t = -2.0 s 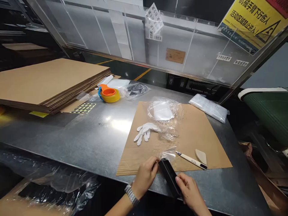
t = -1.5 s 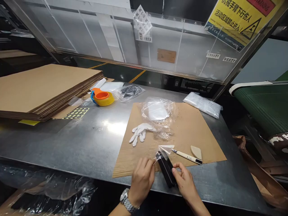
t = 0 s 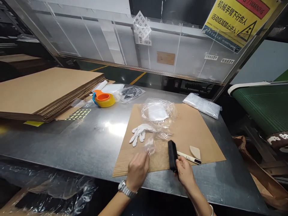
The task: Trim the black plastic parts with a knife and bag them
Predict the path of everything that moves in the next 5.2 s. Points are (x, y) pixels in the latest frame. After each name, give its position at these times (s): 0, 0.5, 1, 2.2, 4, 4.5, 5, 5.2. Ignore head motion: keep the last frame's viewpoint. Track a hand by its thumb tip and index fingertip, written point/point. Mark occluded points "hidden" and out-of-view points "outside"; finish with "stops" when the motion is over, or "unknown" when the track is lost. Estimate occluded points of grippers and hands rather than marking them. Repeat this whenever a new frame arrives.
black plastic shell: (173, 157) (162, 184) (164, 176) (172, 169) hidden hidden hidden hidden
small clear plastic bag: (149, 147) (159, 156) (156, 153) (174, 168) hidden hidden hidden hidden
black plastic shell: hidden hidden hidden outside outside outside (169, 156) (161, 165)
beige wedge-shaped sponge: (195, 152) (195, 152) (195, 152) (195, 152) (195, 152) (195, 152) (195, 152) (190, 158)
left hand: (151, 157)/(153, 157) (150, 156)/(153, 161) (152, 160)/(156, 163) (168, 157)/(178, 163) unknown
right hand: (174, 159)/(170, 165) (170, 179)/(166, 183) (169, 174)/(166, 180) (187, 167)/(180, 166) outside outside (184, 165)/(178, 150) (191, 148)/(191, 144)

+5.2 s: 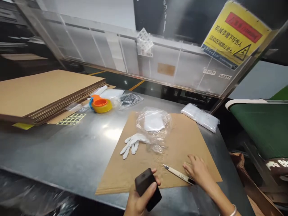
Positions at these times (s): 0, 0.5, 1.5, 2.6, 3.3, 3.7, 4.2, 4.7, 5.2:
black plastic shell: (148, 189) (144, 199) outside outside outside outside outside outside outside
beige wedge-shaped sponge: (183, 179) outside hidden outside (169, 184) (172, 178) stops
left hand: (157, 181)/(155, 172) (157, 210)/(161, 211) (132, 183)/(147, 182) (135, 190)/(145, 182) (127, 189)/(140, 176) (126, 198)/(141, 180) (132, 209)/(141, 189) (135, 212)/outside (134, 215)/outside
right hand: (185, 166)/(185, 161) outside/(142, 207) unknown

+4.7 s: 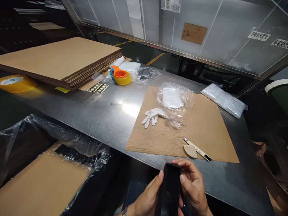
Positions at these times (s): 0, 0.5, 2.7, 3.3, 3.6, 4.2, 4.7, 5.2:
black plastic shell: (169, 191) (165, 194) (143, 162) (141, 162) (141, 162) (135, 163) (130, 164) (124, 167)
craft knife with cream handle: (197, 149) (197, 149) (159, 202) (156, 203) (155, 203) (153, 204) (153, 200) (148, 202)
left hand: (164, 168)/(180, 194) (163, 169)/outside (131, 149)/(150, 145) (130, 150)/(149, 156) (130, 151)/(149, 150) unknown
right hand: (183, 177)/(179, 166) (180, 183)/(176, 174) (151, 196)/outside (148, 198)/outside (147, 197)/outside (146, 194)/outside (155, 198)/(152, 189) (156, 198)/(151, 190)

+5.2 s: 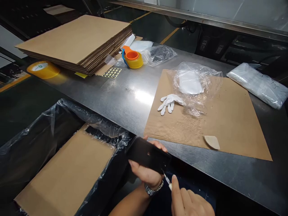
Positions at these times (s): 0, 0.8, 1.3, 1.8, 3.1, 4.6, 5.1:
black plastic shell: (148, 155) (147, 157) (152, 152) (161, 149) (163, 153) (166, 150) (176, 155)
craft knife with cream handle: (172, 189) (172, 190) (174, 185) (188, 175) (186, 181) (194, 187) (224, 136)
left hand: (129, 159)/(148, 138) (128, 162)/(147, 140) (137, 151)/(152, 136) (152, 136)/(166, 134) (153, 138)/(170, 136) (158, 134)/(175, 137) (172, 139)/(187, 142)
right hand: (180, 188)/(174, 178) (182, 189)/(174, 178) (185, 189)/(177, 174) (194, 179)/(185, 163) (189, 184)/(186, 170) (186, 173)/(183, 189) (220, 134)/(219, 132)

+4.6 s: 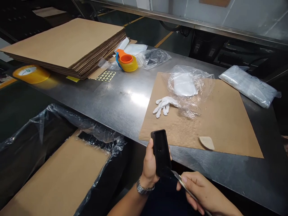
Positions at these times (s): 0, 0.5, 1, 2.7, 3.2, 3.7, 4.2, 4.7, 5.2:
black plastic shell: (161, 154) (171, 156) (178, 166) (178, 188) (179, 190) (180, 189) (181, 180) (173, 162) (179, 151)
craft knife with cream handle: (189, 190) (218, 136) (219, 139) stops
left hand: (153, 137)/(170, 140) (167, 142)/(182, 144) (174, 150)/(188, 166) (186, 160)/(197, 177) (184, 165)/(196, 180) (186, 165)/(197, 180) (177, 159)/(192, 183) (169, 146)/(183, 158) (179, 150)/(181, 140)
right hand: (181, 175)/(179, 192) (214, 135)/(213, 133) (183, 158)/(185, 154) (172, 212)/(171, 163) (172, 198)/(170, 165) (178, 187)/(170, 166) (189, 156)/(179, 151) (197, 149)/(193, 143) (178, 156)/(179, 142)

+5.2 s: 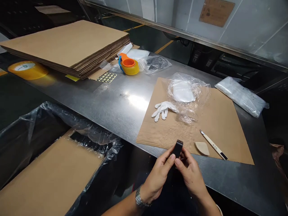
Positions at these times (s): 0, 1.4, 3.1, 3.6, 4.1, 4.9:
black plastic shell: (176, 156) (183, 161) (180, 135) (180, 130) stops
small clear plastic bag: hidden hidden hidden (182, 91) (183, 93) (190, 93)
left hand: (176, 154)/(178, 145) (177, 168)/(182, 158) unknown
right hand: (175, 160)/(176, 146) (186, 155)/(185, 150) (177, 130)/(181, 129) (182, 99)/(183, 98) (183, 99)/(183, 97) (195, 99)/(193, 106)

